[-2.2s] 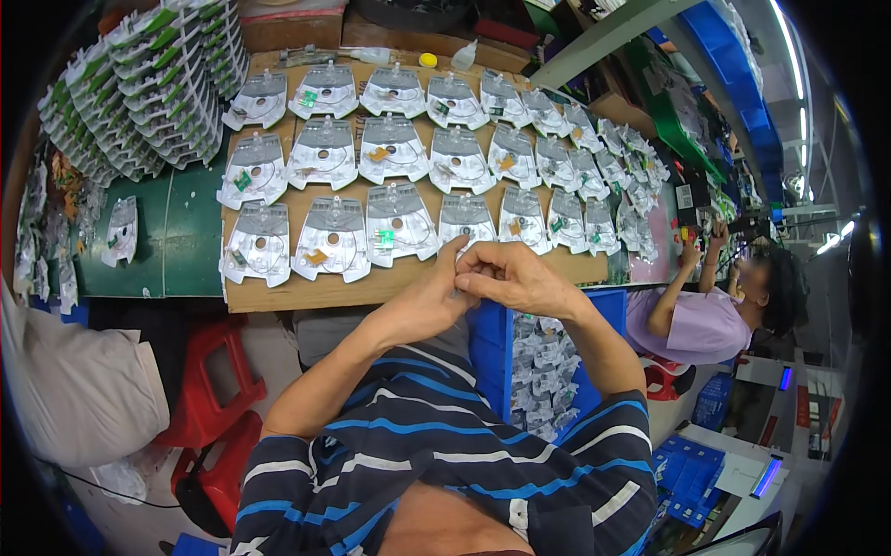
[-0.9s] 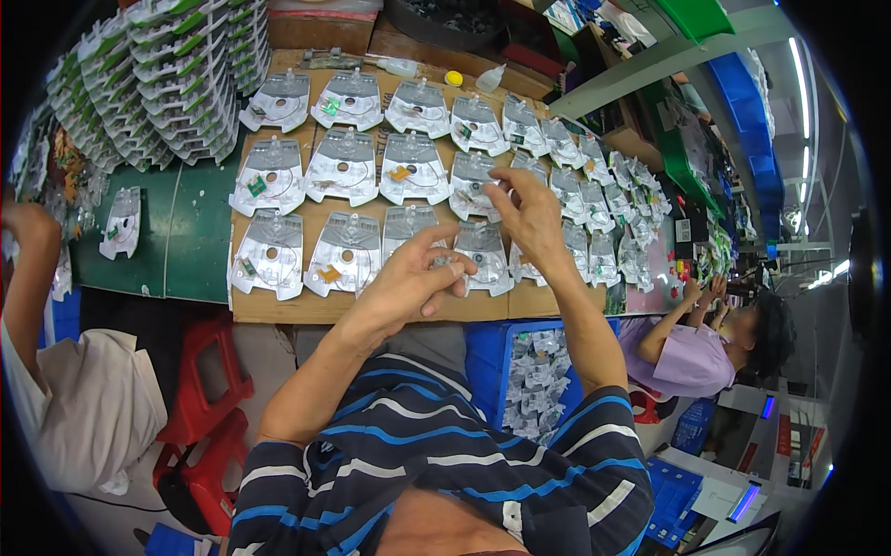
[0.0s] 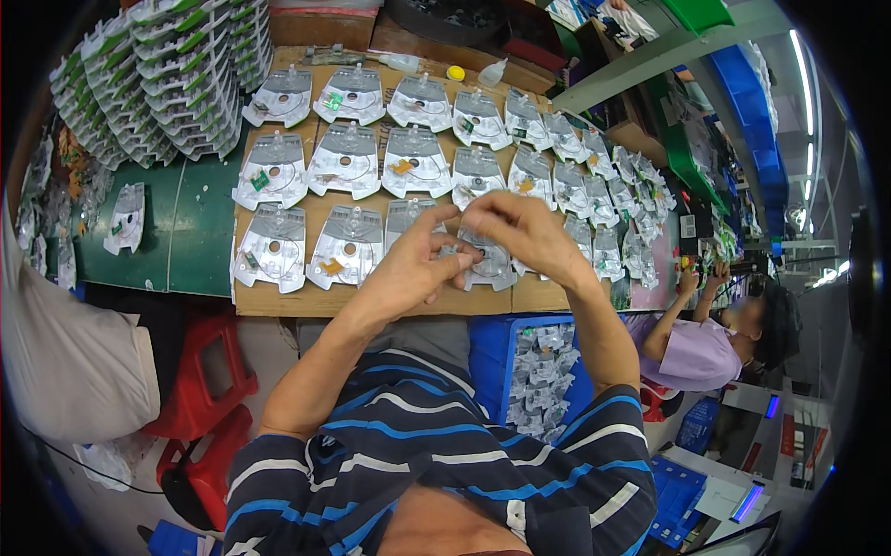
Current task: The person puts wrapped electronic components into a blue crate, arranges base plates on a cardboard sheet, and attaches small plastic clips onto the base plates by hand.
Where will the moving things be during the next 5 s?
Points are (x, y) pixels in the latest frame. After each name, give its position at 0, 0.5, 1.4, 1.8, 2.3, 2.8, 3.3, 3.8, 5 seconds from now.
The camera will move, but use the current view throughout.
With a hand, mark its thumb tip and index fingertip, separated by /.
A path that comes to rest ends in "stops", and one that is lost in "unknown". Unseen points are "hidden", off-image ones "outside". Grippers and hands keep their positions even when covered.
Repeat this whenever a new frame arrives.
small bunch of grey plastic clips: (445, 254) (419, 253) (415, 252) (394, 251) hidden hidden hidden hidden hidden
small grey plastic clip: (461, 222) (498, 115) (478, 123) stops
small grey plastic clip: hidden hidden (423, 225) (436, 140) (433, 105) (431, 100) (426, 102) (419, 106) (419, 106)
small grey plastic clip: hidden hidden hidden hidden hidden hidden hidden (397, 174) (414, 169)
left hand: (468, 255)/(456, 210) (439, 223)/(455, 208) (409, 197)/(445, 208) (400, 186)/(428, 188) (408, 231)/(423, 198) (417, 242)/(433, 211) (401, 246)/(406, 188) (385, 256)/(356, 165) (414, 323)/(421, 295)
right hand: (477, 211)/(478, 210) (500, 114)/(507, 118) (447, 214)/(445, 201) (446, 144)/(451, 138) (437, 111)/(443, 106) (437, 97)/(441, 95) (433, 94)/(436, 93) (405, 174)/(410, 177) (430, 176)/(425, 170)

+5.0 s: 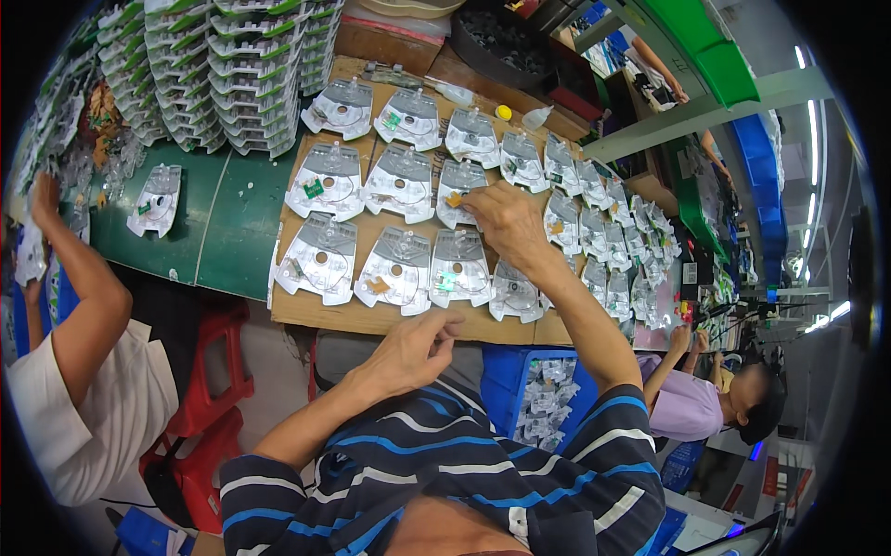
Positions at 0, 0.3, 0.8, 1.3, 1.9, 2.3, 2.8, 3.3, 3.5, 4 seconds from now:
handful of grey plastic clips: hidden hidden hidden hidden (514, 60) (449, 247) (444, 349) (422, 343) (406, 351) (400, 344)
small grey plastic clip: hidden hidden hidden hidden hidden hidden (472, 333) (477, 267) (459, 270) (454, 272)
left hand: (447, 345)/(457, 319) (447, 343)/(459, 322) (463, 361)/(476, 336) (455, 340)/(470, 316) (433, 236)/(460, 230) (422, 211)/(455, 202) (458, 325)/(462, 336) (427, 311)/(448, 313) (407, 325)/(432, 320) (385, 294)/(435, 316)
right hand: (477, 207)/(472, 202) (479, 196)/(474, 185) (522, 51)/(532, 56) (463, 42)/(472, 30) (515, 31)/(502, 45) (442, 247)/(448, 221) (472, 340)/(464, 317) (481, 274)/(484, 273) (465, 276)/(472, 277) (455, 284)/(462, 264)

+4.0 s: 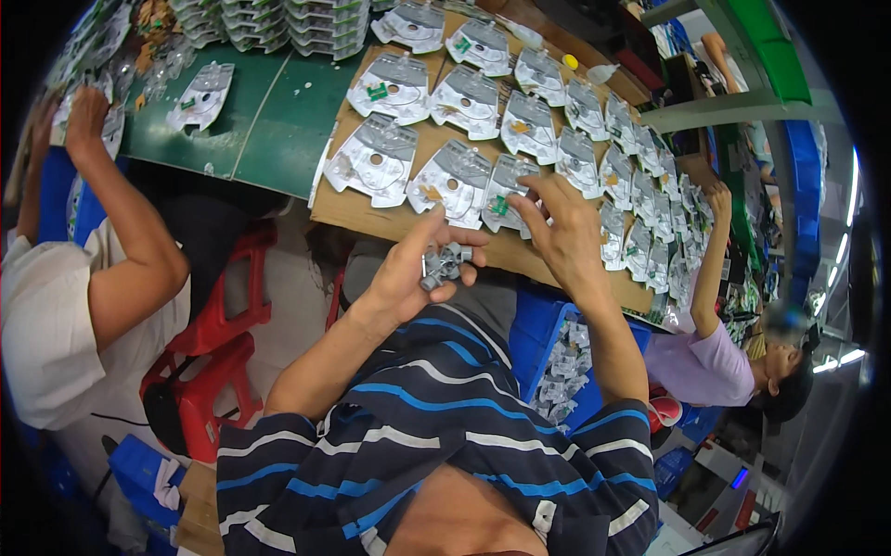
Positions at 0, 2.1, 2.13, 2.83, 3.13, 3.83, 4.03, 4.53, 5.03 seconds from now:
handful of grey plastic clips: (444, 264) (443, 249) (442, 251) (434, 264) (434, 263) (434, 243) (431, 218) (430, 210) (425, 210)
small grey plastic clip: hidden hidden hidden (490, 91) (464, 99) stops
small grey plastic clip: hidden hidden hidden hidden hidden (459, 204) (486, 141) (482, 47) (472, 42)
left hand: (437, 207)/(484, 240) (446, 216)/(468, 219) (445, 217)/(467, 218) (446, 235)/(466, 232) (448, 236)/(464, 228) (451, 198)/(466, 208) (443, 179)/(461, 186) (436, 180)/(464, 173) (409, 145)/(462, 173)
right hand: (512, 207)/(522, 189) (459, 203)/(470, 196) (459, 211)/(470, 202) (493, 92)/(499, 95) (476, 94)/(486, 98) (471, 211)/(477, 197) (495, 142)/(501, 140) (486, 47)/(497, 48) (444, 159)/(443, 145)

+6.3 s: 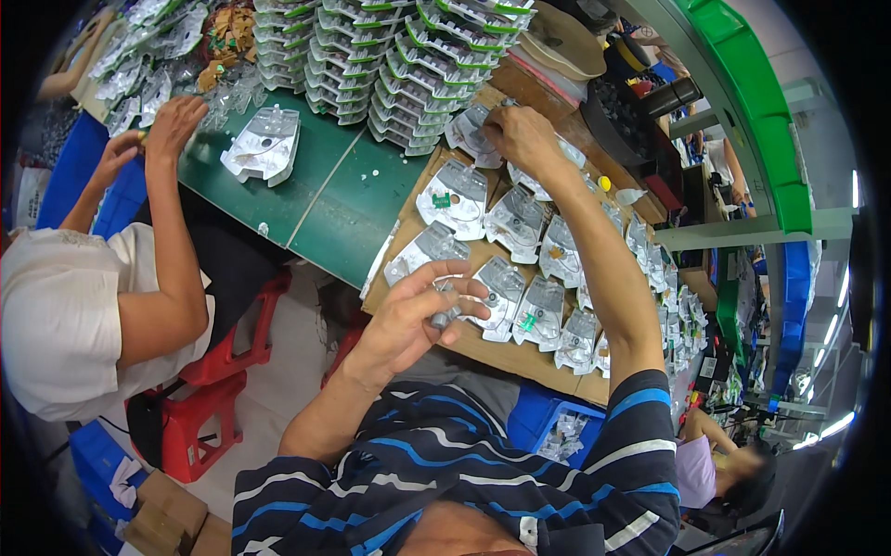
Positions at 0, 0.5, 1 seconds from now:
handful of grey plastic clips: (447, 306) (451, 302) (465, 315)
left hand: (453, 294)/(469, 267) (467, 319)/(456, 263) (473, 335)/(483, 296)
right hand: (488, 129)/(496, 126) (465, 306)/(468, 295) (484, 315)/(486, 300)

